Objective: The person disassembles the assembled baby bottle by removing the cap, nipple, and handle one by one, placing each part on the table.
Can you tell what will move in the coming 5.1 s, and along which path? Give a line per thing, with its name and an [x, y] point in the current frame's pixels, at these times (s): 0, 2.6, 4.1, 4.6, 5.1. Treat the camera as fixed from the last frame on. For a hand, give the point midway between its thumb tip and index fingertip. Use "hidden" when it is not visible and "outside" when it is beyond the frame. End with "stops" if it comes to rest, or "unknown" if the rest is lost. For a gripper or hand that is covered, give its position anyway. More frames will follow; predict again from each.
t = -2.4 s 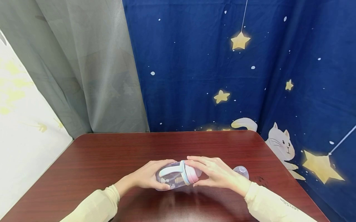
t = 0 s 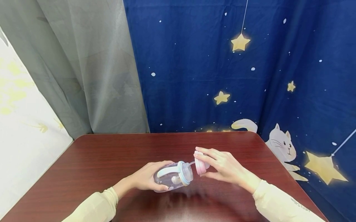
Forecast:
pink nipple collar with straw: [201, 164] [215, 131] [233, 130] [234, 138] [233, 149]
right hand: [195, 166] [209, 132] [226, 130] [227, 139] [226, 150]

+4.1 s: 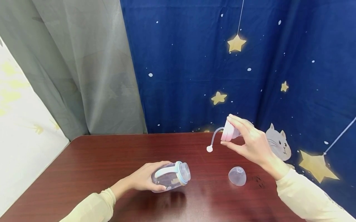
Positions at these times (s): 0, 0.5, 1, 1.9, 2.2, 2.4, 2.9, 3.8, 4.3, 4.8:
pink nipple collar with straw: [229, 131] [230, 140] [228, 149] [225, 167] [223, 172] [222, 175] [225, 182] [224, 192] [223, 194] [223, 196]
right hand: [223, 131] [224, 139] [223, 150] [220, 167] [219, 172] [218, 175] [221, 183] [220, 194] [220, 196] [221, 199]

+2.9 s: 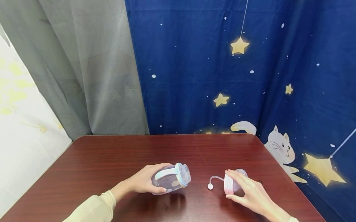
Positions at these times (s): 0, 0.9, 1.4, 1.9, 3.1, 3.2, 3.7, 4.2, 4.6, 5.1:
pink nipple collar with straw: [230, 184] [229, 194] [226, 196] [227, 198] [222, 199] stops
right hand: [224, 185] [223, 197] [223, 199] [224, 201] [216, 188] [213, 183] [197, 175] [188, 176] [183, 176] [183, 177]

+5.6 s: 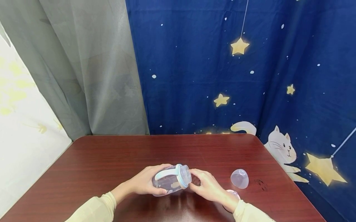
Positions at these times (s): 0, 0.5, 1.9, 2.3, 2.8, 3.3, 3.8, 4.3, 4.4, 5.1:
white and blue bottle handle ring: [180, 175] [180, 175] [180, 175] [181, 174] [183, 173] [186, 173] [188, 171] [190, 171] [190, 171] [195, 168]
right hand: [184, 180] [183, 184] [183, 181] [184, 180] [185, 180] [188, 179] [191, 178] [192, 177] [193, 176] [197, 173]

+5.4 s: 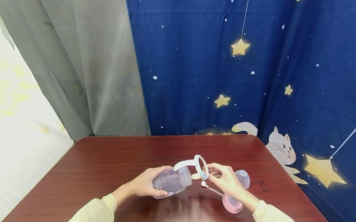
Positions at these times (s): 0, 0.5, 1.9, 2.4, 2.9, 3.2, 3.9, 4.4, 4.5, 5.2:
white and blue bottle handle ring: [199, 167] [202, 162] [208, 147] [210, 140] [208, 135] [208, 134] [207, 133] [204, 134] [204, 134] [202, 136]
right hand: [201, 172] [204, 168] [210, 155] [211, 149] [209, 144] [208, 143] [207, 141] [205, 143] [205, 143] [203, 145]

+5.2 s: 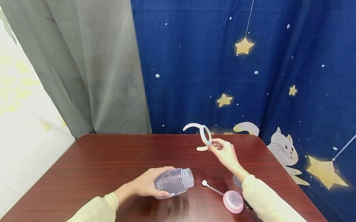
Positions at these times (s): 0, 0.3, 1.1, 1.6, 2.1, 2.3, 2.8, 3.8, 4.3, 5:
white and blue bottle handle ring: [204, 135] [204, 136] [200, 139] [199, 141] [196, 145] [196, 146] [194, 149] [193, 154] [194, 156] [195, 158]
right hand: [205, 144] [204, 145] [201, 148] [200, 150] [198, 155] [198, 156] [197, 158] [197, 163] [198, 166] [199, 167]

